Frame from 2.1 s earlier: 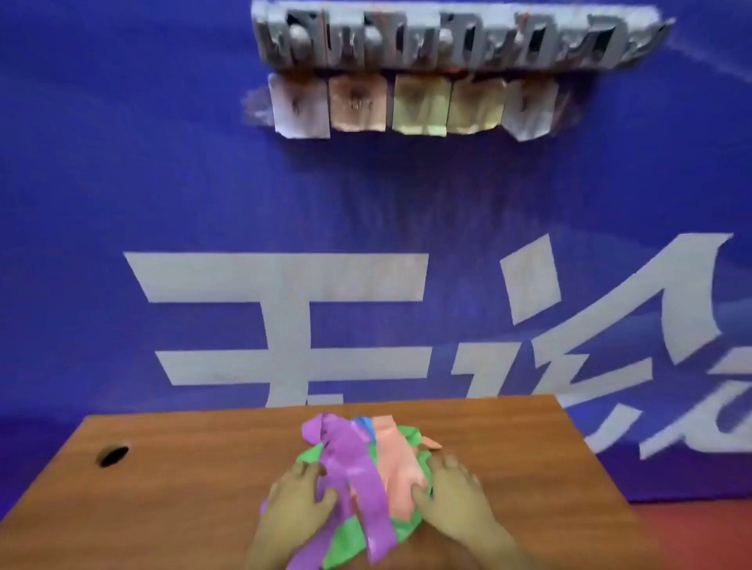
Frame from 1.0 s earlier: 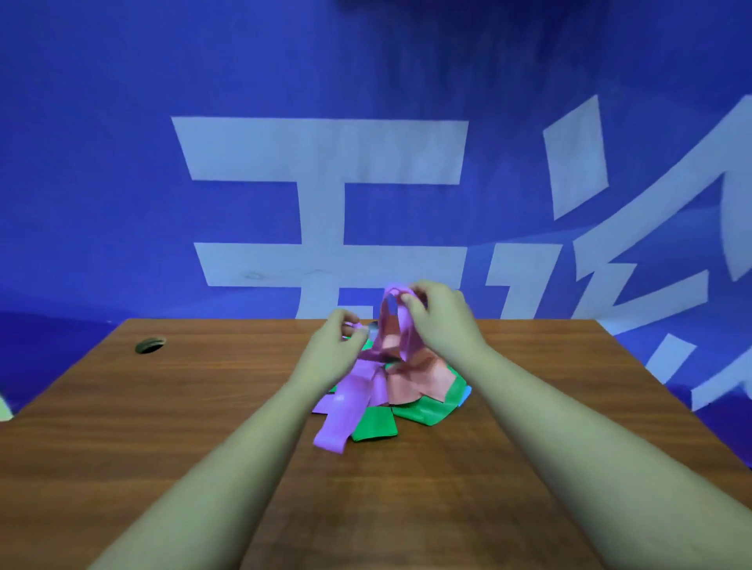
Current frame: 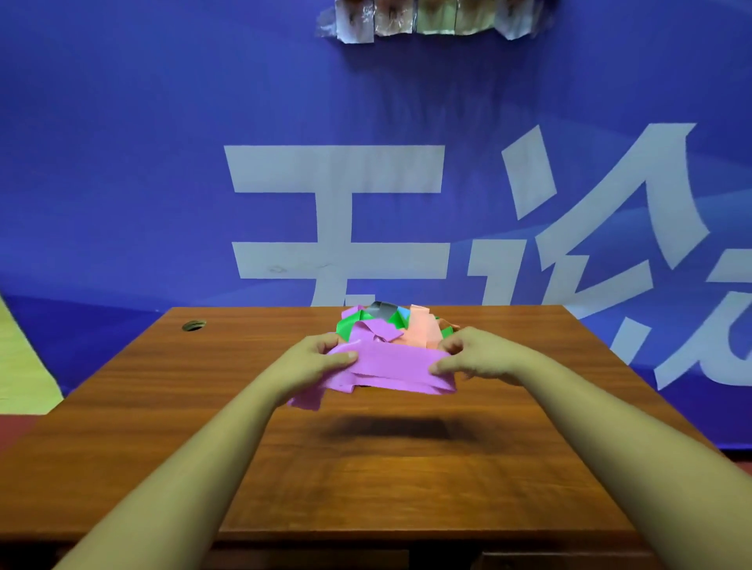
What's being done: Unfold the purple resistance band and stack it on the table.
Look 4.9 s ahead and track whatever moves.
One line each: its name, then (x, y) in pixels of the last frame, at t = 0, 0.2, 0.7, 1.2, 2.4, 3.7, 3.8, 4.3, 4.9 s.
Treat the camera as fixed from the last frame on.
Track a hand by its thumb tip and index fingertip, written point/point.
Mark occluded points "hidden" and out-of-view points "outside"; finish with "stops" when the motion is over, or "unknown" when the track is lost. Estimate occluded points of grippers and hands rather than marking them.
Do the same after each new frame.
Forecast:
purple resistance band: (385, 367) (384, 370) (371, 386) (389, 406) (377, 413) stops
purple resistance band: hidden hidden hidden (359, 349) (359, 349) (362, 298) (369, 318) (379, 308) (384, 341)
left hand: (356, 354)/(349, 362) (349, 377)/(343, 371) (331, 436)/(330, 432) (306, 415)/(311, 403) (327, 376)/(326, 373) (363, 248)/(370, 243) (367, 244)/(376, 238) (382, 292)/(386, 286) (360, 391)/(365, 384)
right hand: (430, 371)/(445, 375) (437, 362)/(438, 359) (434, 318)/(428, 312) (457, 384)/(458, 378) (393, 383)/(388, 377) (380, 242)/(381, 250) (384, 237)/(386, 243) (390, 248)/(392, 255) (417, 265)/(419, 271)

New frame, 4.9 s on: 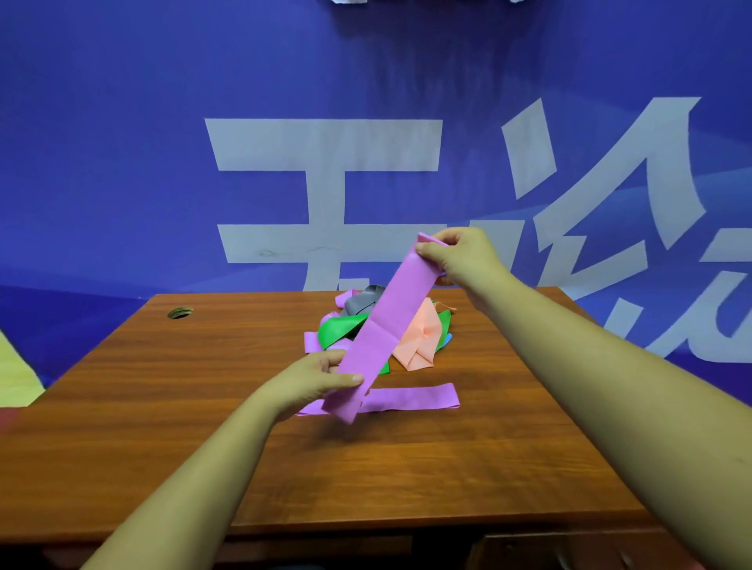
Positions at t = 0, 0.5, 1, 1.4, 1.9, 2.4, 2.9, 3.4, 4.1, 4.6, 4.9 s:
purple resistance band: (385, 327) (379, 358) (377, 395) (375, 400) stops
purple resistance band: (335, 346) (335, 346) (335, 346) (335, 346) (335, 346) (336, 321) (345, 281) (365, 294) (374, 333) (382, 348) (383, 385)
left hand: (361, 379)/(366, 372) (303, 379)/(301, 371) (304, 393)/(304, 382) (301, 401)/(302, 396) (351, 379)/(344, 367) (337, 329)/(339, 331) (341, 254)/(346, 249) (362, 311)/(367, 303) (352, 360)/(347, 368) (308, 381)/(307, 384) (302, 382)/(298, 376)
right hand: (421, 246)/(422, 252) (450, 333)/(453, 336) (450, 376)/(449, 376) (447, 387)/(448, 379) (374, 368)/(366, 353) (350, 331)/(351, 329) (363, 244)/(363, 246) (390, 225)/(385, 227) (408, 273)/(411, 277) (449, 298)/(452, 303) (458, 365)/(457, 366)

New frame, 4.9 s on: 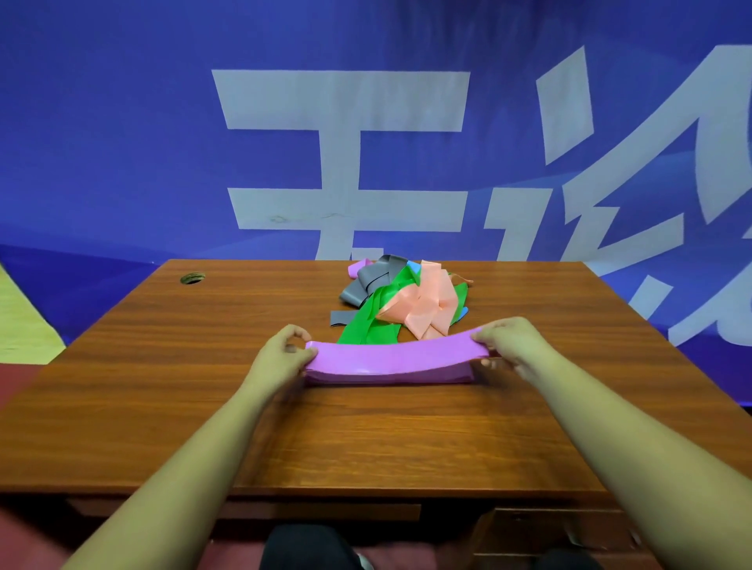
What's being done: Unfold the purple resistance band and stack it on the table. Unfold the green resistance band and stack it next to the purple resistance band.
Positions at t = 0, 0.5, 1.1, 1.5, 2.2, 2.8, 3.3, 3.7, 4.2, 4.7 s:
purple resistance band: (396, 357) (389, 369) stops
green resistance band: (368, 313) (368, 313) (368, 313) (326, 285) (326, 242) (379, 310) (381, 386) (397, 348) (403, 378) (394, 398)
left hand: (313, 351)/(310, 345) (312, 361)/(310, 357) (316, 343)/(319, 345) (340, 350)/(329, 351) (326, 273)/(322, 271) (372, 255)/(380, 236) (377, 261)/(391, 275) (406, 317)/(414, 295) (375, 420)/(385, 411) (302, 405)/(304, 397)
right hand: (475, 339)/(474, 341) (463, 355)/(464, 352) (426, 340)/(421, 333) (372, 324)/(360, 308) (370, 250)/(366, 248) (413, 283)/(403, 283) (393, 263)/(391, 260) (387, 218)/(384, 222) (457, 263)/(453, 265) (482, 351)/(482, 353)

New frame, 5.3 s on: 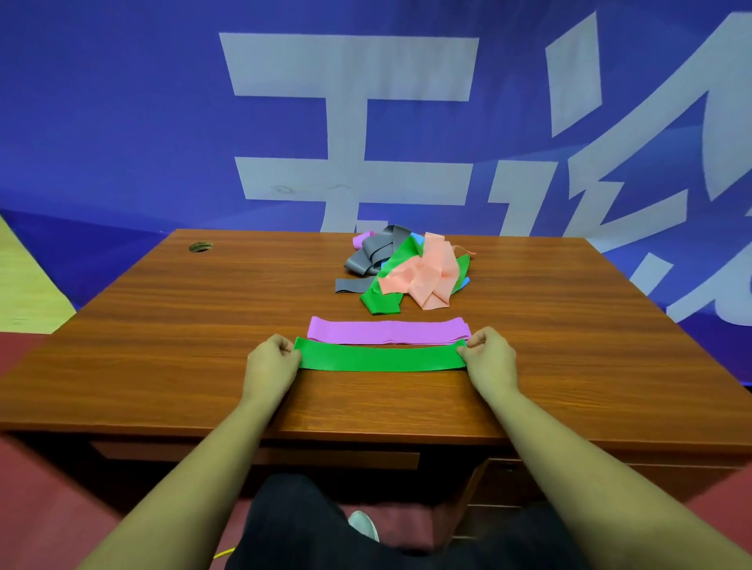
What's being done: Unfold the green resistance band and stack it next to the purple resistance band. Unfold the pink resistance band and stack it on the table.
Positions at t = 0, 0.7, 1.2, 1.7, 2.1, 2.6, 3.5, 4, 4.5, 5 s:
pink resistance band: (405, 274) (405, 274) (399, 273) (403, 233) (415, 204) (414, 209) (442, 261) (484, 275) (538, 334) (569, 345)
left hand: (291, 353)/(294, 354) (338, 309)/(339, 306) (385, 286)/(378, 283) (389, 215)/(389, 211) (410, 135)/(412, 132) (403, 163)/(410, 163) (442, 271)/(448, 264) (425, 311)/(426, 309) (465, 326)/(461, 311) (492, 334)/(496, 333)
right hand: (463, 346)/(468, 346) (433, 307)/(431, 296) (407, 285)/(403, 273) (410, 231)/(409, 226) (415, 145)/(414, 142) (417, 117)/(419, 131) (462, 146)/(461, 149) (573, 215)/(576, 213) (627, 322)/(630, 322) (648, 345)/(644, 342)

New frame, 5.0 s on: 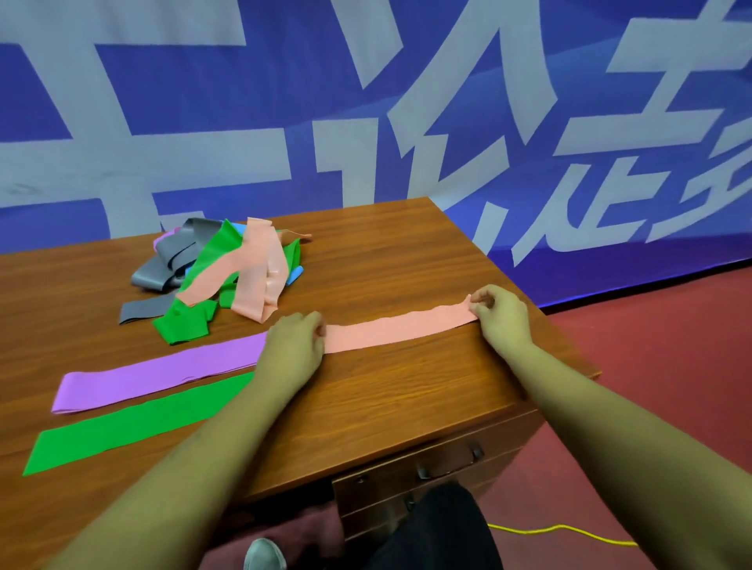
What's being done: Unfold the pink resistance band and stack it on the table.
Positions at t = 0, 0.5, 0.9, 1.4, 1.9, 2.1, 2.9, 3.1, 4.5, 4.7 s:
pink resistance band: (261, 269) (261, 269) (261, 271) (237, 237) (203, 230) (188, 262) (192, 310) (222, 315) (362, 293) (373, 293)
left hand: (317, 335)/(322, 332) (264, 307)/(253, 296) (249, 310)/(242, 309) (223, 233)/(216, 240) (137, 116)/(124, 106) (104, 122)/(110, 138) (75, 164)/(101, 183) (99, 174)/(113, 185) (297, 346)/(302, 342) (294, 330)/(298, 318)
right hand: (476, 307)/(472, 304) (359, 294)/(357, 285) (268, 311)/(278, 309) (259, 245)/(259, 242) (204, 144)/(207, 133) (157, 170)/(166, 177) (111, 154)/(108, 167) (129, 161)/(141, 180) (457, 221)/(456, 228) (470, 255)/(468, 258)

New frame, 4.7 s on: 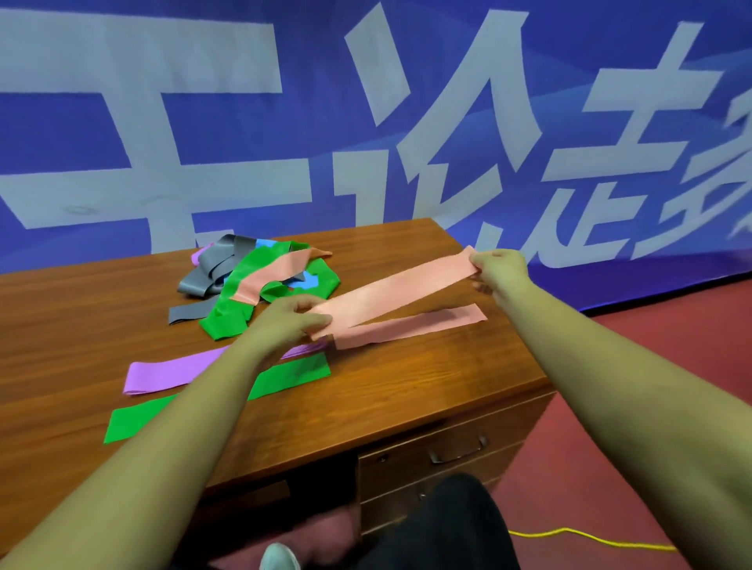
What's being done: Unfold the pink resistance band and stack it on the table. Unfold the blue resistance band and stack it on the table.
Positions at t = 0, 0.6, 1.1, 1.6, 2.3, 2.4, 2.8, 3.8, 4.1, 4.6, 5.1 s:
pink resistance band: (394, 293) (407, 325) stops
green resistance band: (300, 283) (300, 283) (300, 283) (300, 283) (287, 287) (283, 268) (292, 223) (311, 228) (318, 201) (309, 248) (291, 287)
left hand: (330, 322)/(333, 313) (334, 328)/(341, 324) (338, 329)/(342, 327) (263, 303)/(263, 290) (258, 286)/(260, 289) (253, 271)/(254, 278) (252, 196)/(254, 198) (292, 152)/(295, 150) (306, 149)/(311, 139) (312, 223)/(321, 220) (244, 347)/(260, 339)
right hand: (473, 262)/(472, 264) (470, 295)/(474, 298) (475, 303)/(478, 299) (333, 296)/(334, 284) (311, 284)/(313, 285) (305, 264)/(306, 264) (309, 231)/(313, 229) (307, 149)/(305, 148) (320, 109)/(313, 108) (321, 148)/(322, 154) (363, 199)/(359, 203)

